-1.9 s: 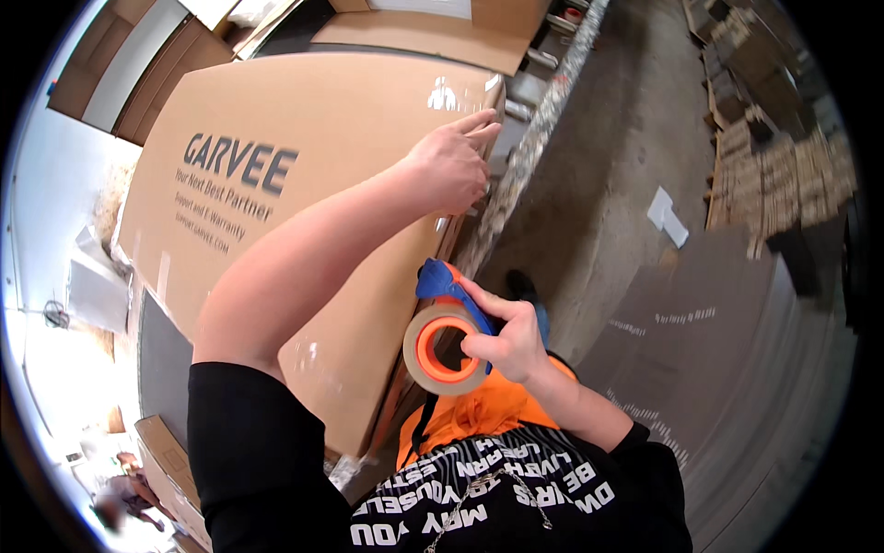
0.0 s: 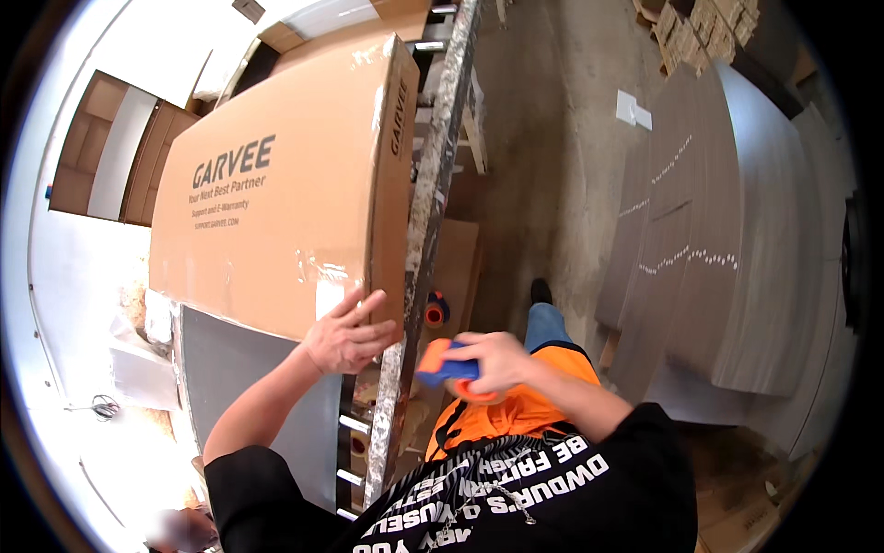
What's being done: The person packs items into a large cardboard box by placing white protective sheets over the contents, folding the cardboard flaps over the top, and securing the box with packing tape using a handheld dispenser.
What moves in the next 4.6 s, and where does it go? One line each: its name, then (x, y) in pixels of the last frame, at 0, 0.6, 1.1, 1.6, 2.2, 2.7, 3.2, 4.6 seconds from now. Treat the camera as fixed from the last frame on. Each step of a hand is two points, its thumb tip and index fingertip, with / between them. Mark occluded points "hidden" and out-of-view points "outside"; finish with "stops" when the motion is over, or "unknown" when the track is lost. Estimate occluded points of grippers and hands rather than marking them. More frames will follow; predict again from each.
blue and orange tape dispenser: (459, 368) (490, 55) (408, 86) (458, 187) (279, 20) (389, 489) (212, 226) (254, 497)
large GARVEE cardboard box: (283, 194) (298, 130) (296, 84) (294, 99) (247, 209) (267, 298) (259, 294) (267, 394)
left hand: (369, 353)/(396, 339) (413, 85)/(380, 55) (431, 96)/(371, 64) (407, 97)/(392, 90) (430, 120)/(419, 110) (407, 501)/(397, 487) (323, 442)/(343, 458) (392, 447)/(366, 481)
right hand: (472, 387)/(445, 358) (521, 136)/(505, 111) (410, 69)/(381, 88) (479, 140)/(459, 156) (398, 59)/(372, 68) (393, 488)/(379, 478) (236, 217)/(233, 216) (407, 234)/(410, 227)

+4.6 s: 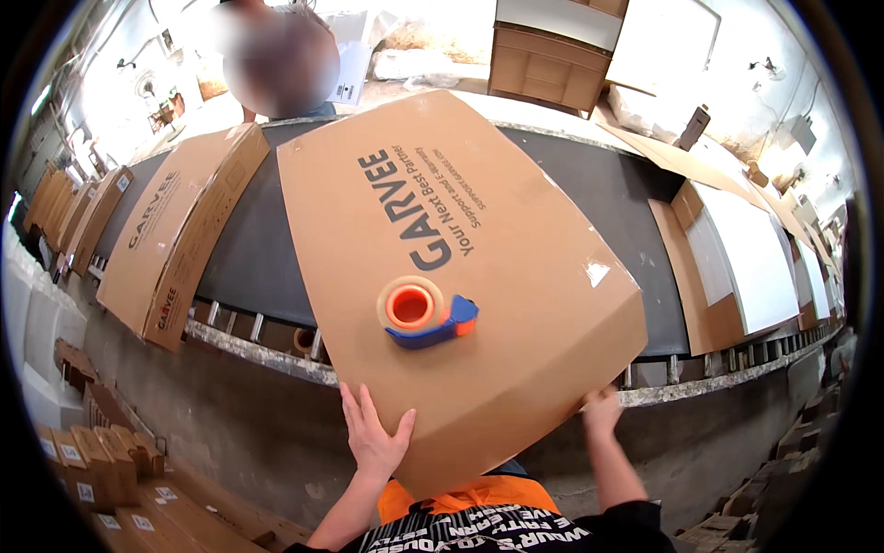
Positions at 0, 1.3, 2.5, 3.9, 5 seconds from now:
blue and orange tape dispenser: (423, 314) (423, 314) (298, 307) (506, 531) (557, 502)
large GARVEE cardboard box: (449, 270) (465, 314) (394, 265) (394, 303) (394, 298)
left hand: (401, 410)/(351, 383) (380, 411)/(401, 379) (474, 420)/(482, 363) (470, 417)/(513, 368) (469, 418)/(481, 358)
right hand: (590, 388)/(591, 386) (575, 395)/(585, 386) (285, 319)/(353, 305) (504, 510)/(516, 497) (584, 451)/(561, 407)

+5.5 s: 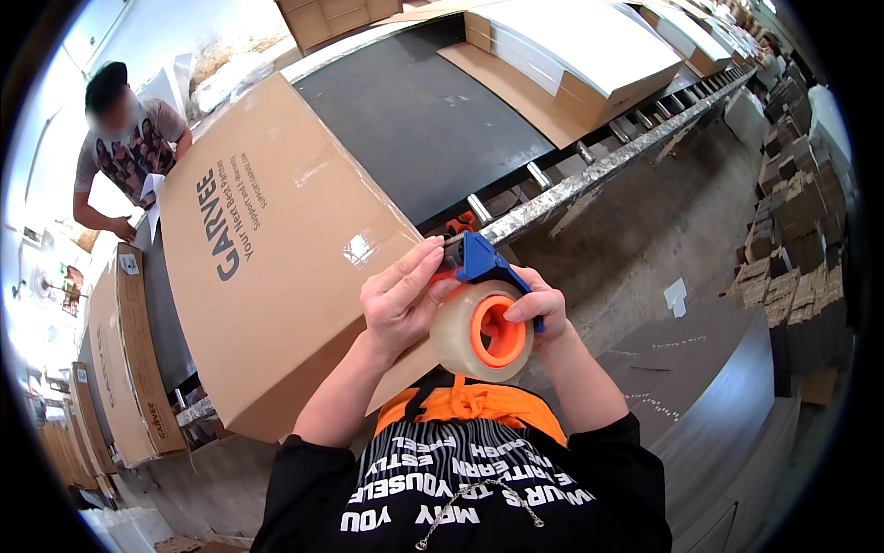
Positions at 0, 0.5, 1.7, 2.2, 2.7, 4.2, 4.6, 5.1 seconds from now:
blue and orange tape dispenser: (485, 314) (465, 330) (444, 262) (365, 259) (427, 310) (323, 456) (257, 441) (174, 343)
large GARVEE cardboard box: (276, 249) (276, 249) (278, 240) (257, 253) (252, 265) (186, 333) (187, 333) (174, 340)
left hand: (449, 281)/(443, 250) (415, 268)/(414, 268) (372, 334)/(342, 275) (385, 305)/(345, 251) (380, 300)/(390, 240) (268, 412)/(231, 373) stops
right hand: (518, 315)/(470, 275) (495, 327)/(451, 304) (464, 272)/(439, 246) (356, 241)/(365, 224) (426, 330)/(430, 313) (315, 460)/(324, 437) (259, 444)/(252, 417) (173, 351)/(166, 322)

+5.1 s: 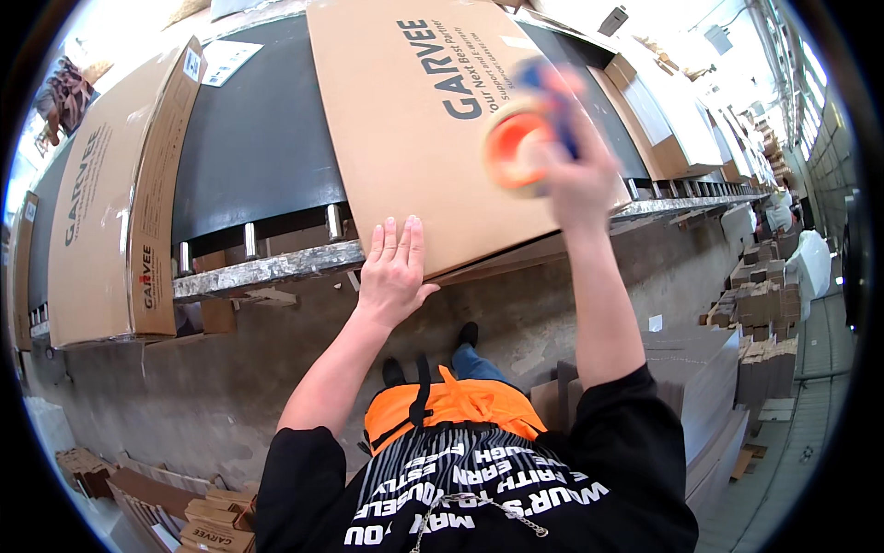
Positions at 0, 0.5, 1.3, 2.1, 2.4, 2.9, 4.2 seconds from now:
blue and orange tape dispenser: (530, 133) (468, 311) (615, 211) (565, 260) (443, 296) (247, 331) (320, 353)
large GARVEE cardboard box: (449, 131) (463, 137) (479, 133) (610, 148) (518, 161) (412, 190) (424, 199)
left hand: (431, 291)/(415, 223) (418, 290)/(444, 233) (335, 319)/(323, 256) (581, 223)/(574, 220) (508, 232)/(506, 231) (328, 296)/(348, 293) (310, 293)/(371, 273)
right hand: (547, 140)/(552, 106) (470, 336)/(478, 316) (629, 206)/(608, 196) (578, 268)/(567, 246) (453, 306)/(464, 273) (248, 340)/(277, 315) (323, 361)/(350, 332)

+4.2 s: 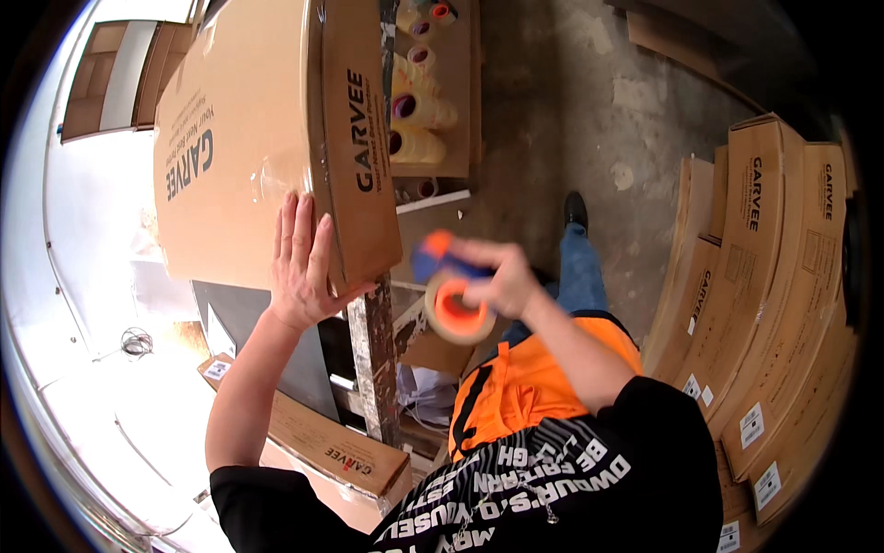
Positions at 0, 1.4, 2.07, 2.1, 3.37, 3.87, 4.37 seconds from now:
blue and orange tape dispenser: (454, 290) (518, 24) (440, 39) (444, 54) outside outside outside
large GARVEE cardboard box: (262, 145) (246, 131) (235, 123) (239, 125) (222, 174) (202, 178) (202, 178)
left hand: (371, 282)/(328, 213) (349, 3)/outside (367, 2)/(301, 6) (364, 8)/(301, 8) (358, 65)/(304, 54) outside outside
right hand: (464, 291)/(442, 243) (530, 6)/outside (429, 3)/(418, 30) (432, 19)/(428, 41) outside outside unknown

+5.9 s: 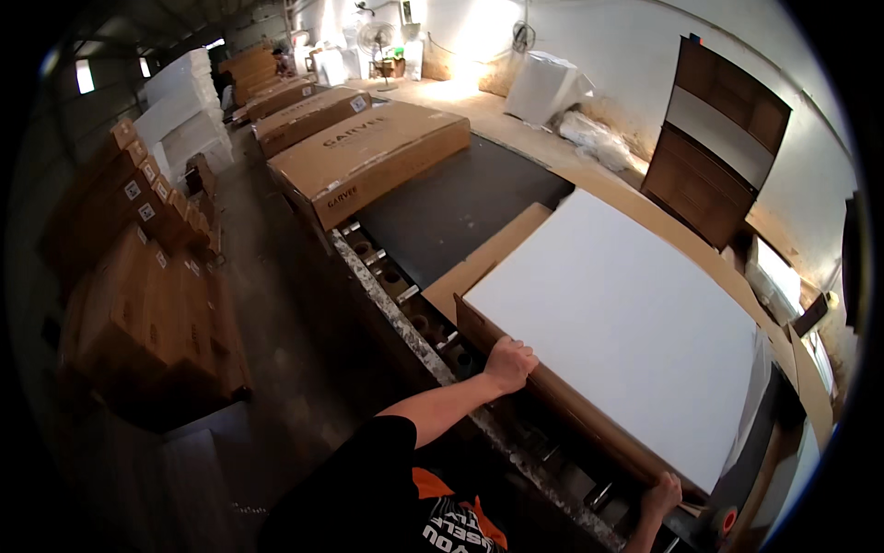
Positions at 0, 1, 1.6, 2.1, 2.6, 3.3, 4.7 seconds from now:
large cardboard box with white sheet inside: (622, 332) (587, 382) (562, 348) (603, 363) (607, 362) (574, 338) (593, 348)
left hand: (523, 367)/(522, 371) (440, 416)/(485, 355) (456, 414)/(486, 360) (471, 431)/(519, 395) (492, 446)/(521, 415) (485, 446)/(545, 411) (466, 387)/(524, 358)
right hand: (658, 485)/(657, 486) (567, 514)/(610, 468) (517, 476)/(545, 430) (505, 451)/(531, 411) (762, 377)/(755, 388) (755, 356)/(756, 352) (554, 470)/(578, 457)

